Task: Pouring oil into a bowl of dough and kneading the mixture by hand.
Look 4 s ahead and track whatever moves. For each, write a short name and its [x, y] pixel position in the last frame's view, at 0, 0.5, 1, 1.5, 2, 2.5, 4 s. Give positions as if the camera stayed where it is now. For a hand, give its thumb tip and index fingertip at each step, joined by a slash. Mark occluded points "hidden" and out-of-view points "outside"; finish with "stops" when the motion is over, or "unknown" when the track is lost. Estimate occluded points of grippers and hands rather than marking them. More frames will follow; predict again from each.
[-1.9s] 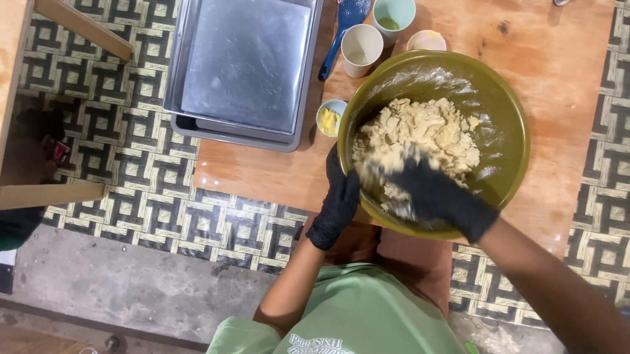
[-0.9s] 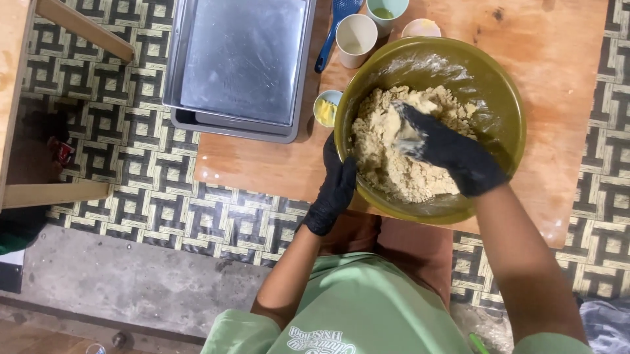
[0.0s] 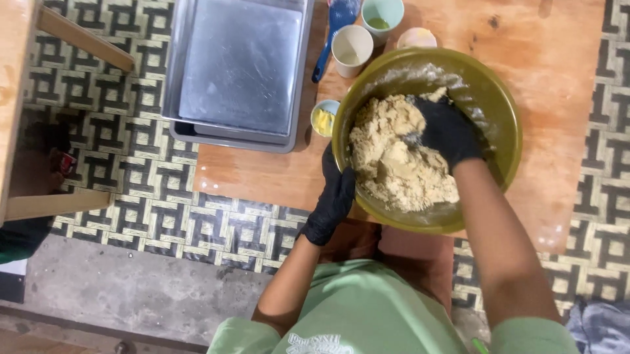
right hand: [414, 145]/[414, 93] [393, 157]/[400, 119] [400, 154]/[385, 133] [409, 160]/[396, 117] [422, 110]/[424, 100] [383, 165]/[389, 130] [413, 192]/[380, 158]

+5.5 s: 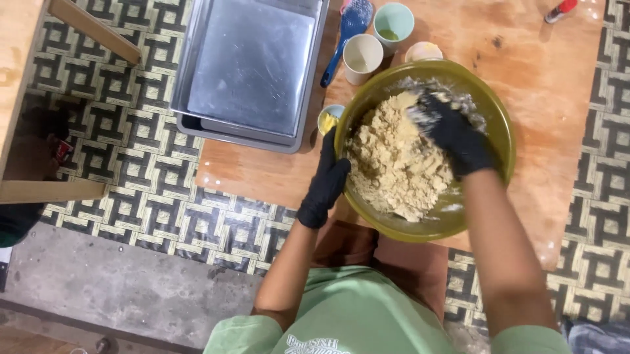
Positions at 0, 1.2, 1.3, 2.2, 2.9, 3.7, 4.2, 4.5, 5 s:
large olive-green mixing bowl: [425, 150] [422, 146] [419, 145] [418, 144] [422, 142] [417, 147] [420, 142] stops
crumbly pale yellow dough: [400, 159] [398, 161] [396, 158] [387, 158] [400, 162] [394, 163] [393, 158] [390, 167] [399, 160]
left hand: [353, 156]/[336, 123] [342, 153]/[326, 124] [343, 150]/[327, 122] stops
right hand: [424, 122]/[418, 102] [387, 177]/[369, 167] [378, 163]/[367, 157] [379, 103]/[386, 80] [402, 176]/[413, 166] [404, 172]/[396, 137] [403, 92]/[411, 93] [359, 130]/[362, 117] [380, 196]/[370, 181]

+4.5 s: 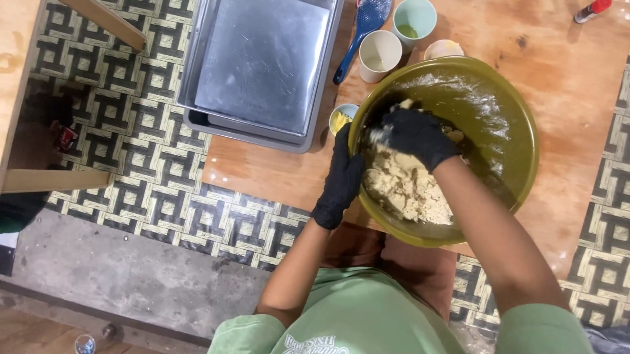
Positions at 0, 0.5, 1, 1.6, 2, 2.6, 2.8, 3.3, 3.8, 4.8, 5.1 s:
crumbly pale yellow dough: [409, 171] [418, 163] [419, 161] [427, 165] [416, 157] [414, 168] [407, 170] [413, 165] [414, 166] [425, 179] [419, 167]
right hand: [379, 132]/[381, 117] [396, 200]/[387, 183] [384, 159]/[381, 139] [448, 177]/[454, 126] [428, 188]/[420, 163] [436, 171]/[448, 143] [400, 134]/[420, 102] [393, 185]/[381, 153] [388, 149]/[387, 121] [450, 196]/[421, 181] [474, 214]/[448, 190]

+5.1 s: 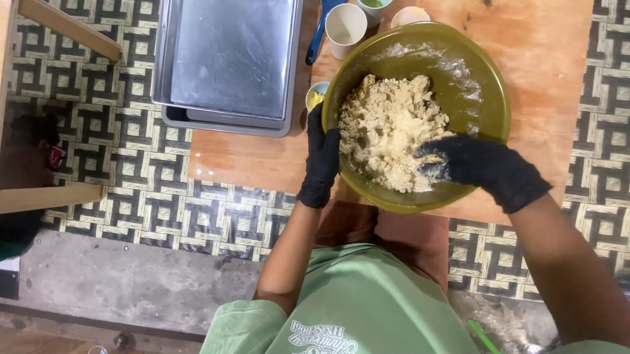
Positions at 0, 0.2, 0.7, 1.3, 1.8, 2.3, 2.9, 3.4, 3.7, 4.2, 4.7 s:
crumbly pale yellow dough: [393, 132] [392, 129] [396, 129] [388, 126] [388, 125] [397, 123] [380, 119] [389, 125] stops
right hand: [449, 170]/[424, 151] [431, 176]/[417, 156] [388, 186]/[405, 156] [396, 148]/[387, 147] [411, 131]/[404, 127] [361, 134]/[362, 106] [393, 113]/[385, 83] [365, 146]/[355, 115] [388, 160]/[365, 147] [366, 129]/[361, 103] [438, 89]/[436, 79]

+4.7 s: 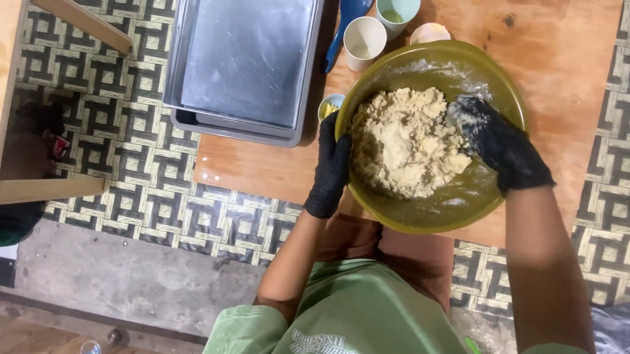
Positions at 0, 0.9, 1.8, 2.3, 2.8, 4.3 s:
crumbly pale yellow dough: [407, 142] [398, 161] [402, 155] [405, 141] [410, 142] [403, 146]
right hand: [459, 111]/[456, 100] [368, 158]/[365, 135] [399, 145]/[399, 124] [379, 183]/[370, 156] [365, 147]/[365, 120] [410, 151]/[398, 126]

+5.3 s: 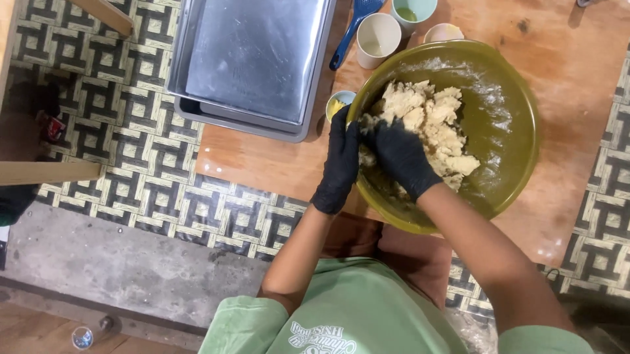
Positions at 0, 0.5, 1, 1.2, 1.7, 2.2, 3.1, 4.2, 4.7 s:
crumbly pale yellow dough: [419, 135] [417, 146] [406, 146] [409, 144] [410, 145] [408, 146] [409, 140] [415, 146] [420, 136]
right hand: [376, 146]/[375, 124] [431, 151]/[429, 111] [411, 131]/[419, 101] [418, 112]/[429, 97] [399, 127]/[393, 92] [399, 119]/[422, 77] [420, 118]/[438, 97] [375, 147]/[377, 94] [379, 183]/[378, 166]

